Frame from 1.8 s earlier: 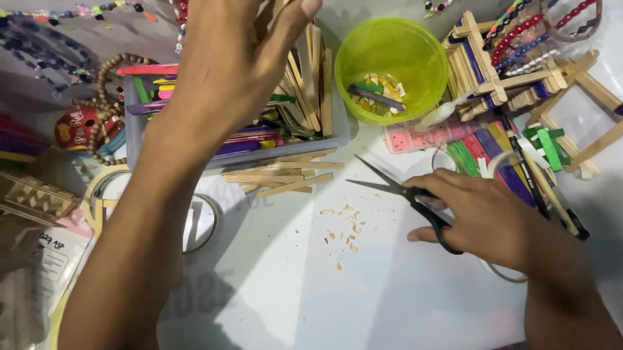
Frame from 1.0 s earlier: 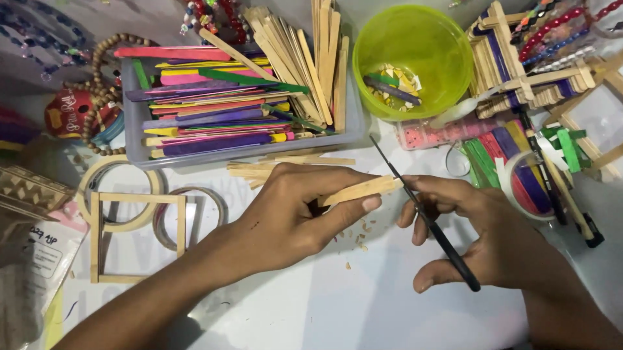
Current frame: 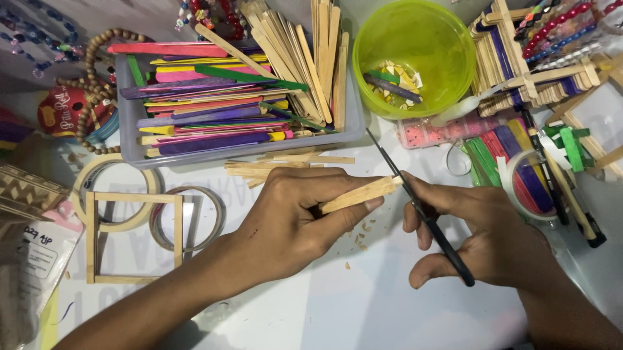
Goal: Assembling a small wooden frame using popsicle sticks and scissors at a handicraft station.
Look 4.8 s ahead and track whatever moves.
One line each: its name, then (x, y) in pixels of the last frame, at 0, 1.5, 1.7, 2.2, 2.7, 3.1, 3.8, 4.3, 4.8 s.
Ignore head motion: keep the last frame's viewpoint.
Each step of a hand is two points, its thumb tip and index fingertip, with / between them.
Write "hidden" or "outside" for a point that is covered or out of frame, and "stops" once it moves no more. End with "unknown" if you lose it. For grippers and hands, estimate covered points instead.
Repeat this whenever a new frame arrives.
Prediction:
black-handled scissors: (424, 214) (457, 210) (458, 209) (439, 192) (439, 183) (435, 190) (439, 193) (433, 207) (441, 184)
plain wooden popsicle stick: (358, 194) (348, 188) (348, 198) (380, 224) (380, 224) (375, 219) (381, 228) (384, 233) (361, 195)
trimmed wooden popsicle stick: (373, 193) hidden hidden (378, 237) hidden hidden hidden hidden hidden
left hand: (373, 201)/(393, 190) (363, 198)/(354, 202) (375, 208)/(334, 220) (380, 207)/(369, 256) (380, 212)/(373, 257) (376, 213)/(376, 248) (385, 219)/(363, 258) (385, 218)/(384, 246) (346, 190)/(373, 189)
right hand: (409, 286)/(402, 174) (441, 273)/(435, 195) (432, 248)/(427, 201) (397, 224)/(413, 189) (398, 212)/(417, 172) (387, 219)/(414, 179) (394, 223)/(416, 186) (395, 232)/(410, 205) (409, 230)/(418, 197)

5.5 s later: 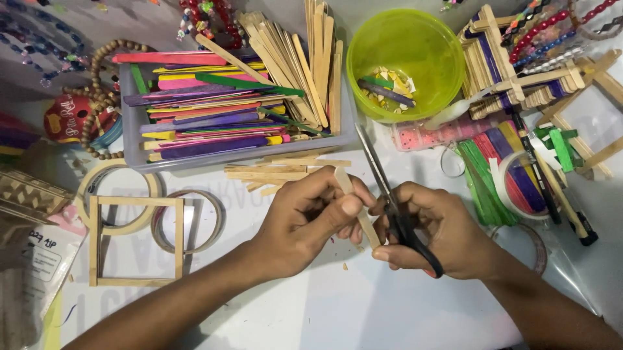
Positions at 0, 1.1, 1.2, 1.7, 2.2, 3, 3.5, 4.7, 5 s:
black-handled scissors: (396, 209) (392, 237) (392, 239) (379, 232) (426, 230) (427, 231) (425, 230) (414, 223) (438, 220)
plain wooden popsicle stick: (357, 208) (343, 197) (343, 198) (342, 200) (365, 220) (367, 225) (366, 223) (361, 228) (372, 242)
left hand: (355, 200)/(368, 203) (344, 171)/(350, 203) (345, 173)/(352, 206) (340, 180)/(354, 215) (374, 224)/(351, 252) (374, 232)/(343, 257) (375, 230)/(343, 258) (373, 233)/(338, 265) (380, 251)/(347, 272)
right hand: (377, 254)/(379, 223) (361, 252)/(383, 220) (360, 252)/(385, 221) (367, 248)/(382, 212) (432, 303)/(415, 215) (439, 306)/(415, 219) (438, 305)/(414, 216) (424, 293)/(411, 220) (435, 287)/(424, 207)

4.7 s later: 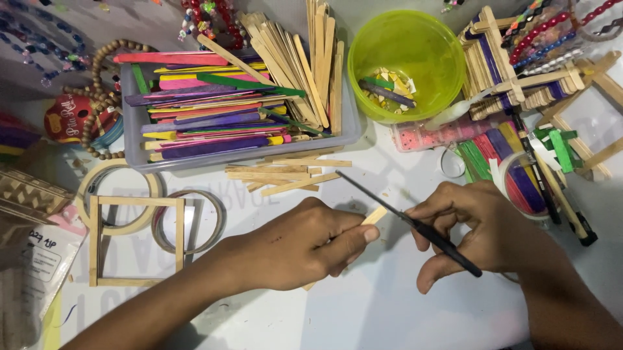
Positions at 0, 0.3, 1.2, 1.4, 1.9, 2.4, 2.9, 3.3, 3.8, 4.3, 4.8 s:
black-handled scissors: (415, 224) (438, 221) (437, 189) (443, 155) (432, 177) (445, 176) (441, 173) (442, 169) (441, 170) (437, 167) (435, 166)
plain wooden popsicle stick: (362, 228) (372, 243) (389, 207) (367, 170) hidden hidden hidden hidden hidden hidden hidden
trimmed wooden popsicle stick: hidden hidden hidden hidden (293, 121) (322, 44) (319, 59) (341, 59) (328, 61) (327, 69) (304, 57)
left hand: (374, 233)/(339, 265) (381, 252)/(348, 272) (363, 209)/(364, 209) (314, 141)/(311, 164) (309, 122)/(301, 117) (329, 48)/(306, 44) (325, 65)/(303, 58) (340, 69)/(314, 49) (331, 78)/(314, 58) (323, 87)/(319, 67) (320, 74)/(299, 69)
right hand: (425, 294)/(411, 221) (435, 287)/(424, 207) (406, 219)/(419, 174) (401, 190)/(425, 147) (405, 212)/(423, 162) (420, 209)/(441, 165) (417, 205)/(438, 166) (418, 204)/(440, 161) (417, 201)/(437, 160) stops

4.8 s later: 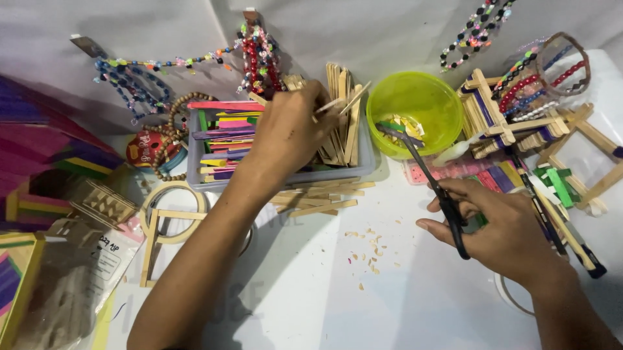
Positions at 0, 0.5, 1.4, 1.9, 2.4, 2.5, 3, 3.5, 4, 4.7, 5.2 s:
black-handled scissors: (440, 195) (431, 227) (419, 238) (419, 238) (417, 237) (417, 237) (418, 240) (416, 238) (435, 231) (430, 222) (424, 216)
trimmed wooden popsicle stick: (329, 106) (326, 207) (335, 238) (337, 238) (336, 239) (336, 239) (336, 241) (336, 239) (334, 236) (370, 272) hidden
plain wooden popsicle stick: (350, 103) (361, 180) (376, 217) (377, 217) (378, 216) (377, 216) (380, 221) (379, 222) (375, 217) (386, 253) (382, 259)
left hand: (341, 118)/(325, 114) (353, 197)/(369, 185) (363, 229)/(392, 208) (361, 230)/(390, 203) (360, 232)/(387, 203) (360, 231)/(387, 203) (360, 234)/(392, 206) (361, 235)/(393, 206) (361, 231)/(386, 214) (399, 269)/(374, 291) (399, 260)/(380, 283)
right hand: (425, 226)/(439, 189) (414, 271)/(417, 214) (406, 301)/(400, 225) (410, 302)/(400, 227) (409, 302)/(401, 227) (408, 303)/(402, 228) (413, 311)/(406, 203) (411, 311)/(406, 209) (424, 290)/(421, 206) (401, 249)/(413, 221) (398, 258)/(404, 221)

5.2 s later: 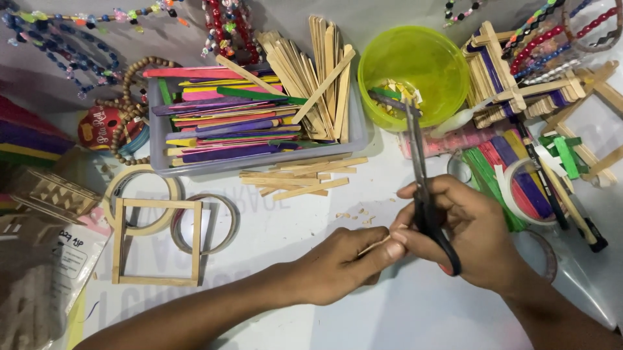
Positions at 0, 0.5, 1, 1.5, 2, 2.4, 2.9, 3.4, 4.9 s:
black-handled scissors: (423, 196) (397, 228) (420, 221) (438, 201) (450, 188) (457, 186) (429, 191) (407, 240) (433, 238)
plain wooden popsicle stick: (378, 244) (364, 259) (376, 242) (384, 223) (390, 234) (396, 230) (361, 207) (349, 204) (365, 239)
left hand: (397, 246)/(376, 268) (360, 208)/(372, 267) (369, 210)/(377, 237) (375, 223)/(384, 225) (383, 229)/(399, 233) (379, 238)/(395, 226) (351, 203)/(370, 194) (344, 188)/(358, 205) (370, 242)/(396, 240)
right hand: (395, 243)/(401, 202) (375, 244)/(386, 207) (388, 241)/(399, 196) (396, 224)/(422, 185) (412, 229)/(427, 187) (421, 232)/(430, 188) (403, 237)/(408, 196) (375, 258)/(395, 223) (446, 313)/(409, 230)

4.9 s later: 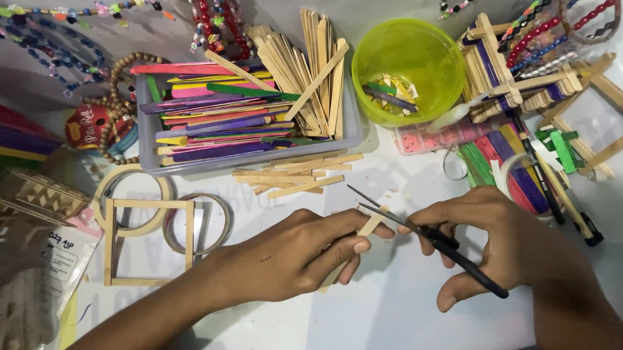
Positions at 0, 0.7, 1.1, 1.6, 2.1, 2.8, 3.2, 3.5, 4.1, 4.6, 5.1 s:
black-handled scissors: (428, 235) (428, 235) (428, 235) (428, 236) (428, 236) (424, 235) (420, 231) (420, 234) (418, 233) (414, 237) (410, 231)
left hand: (363, 242)/(391, 238) (362, 243)/(389, 226) (361, 243)/(389, 228) (363, 245)/(395, 222) (363, 245)/(391, 227) (361, 244)/(391, 227) (360, 244)/(395, 225) (361, 246)/(366, 256) (361, 245)/(380, 248) (361, 248)/(379, 247) (361, 247)/(374, 256)
right hand: (441, 311)/(404, 228) (436, 309)/(399, 228) (434, 307)/(396, 230) (442, 307)/(398, 235) (437, 308)/(397, 233) (433, 307)/(395, 232) (430, 305)/(394, 225) (433, 307)/(397, 199) (427, 306)/(392, 208) (420, 307)/(390, 207) (415, 300)/(390, 209)

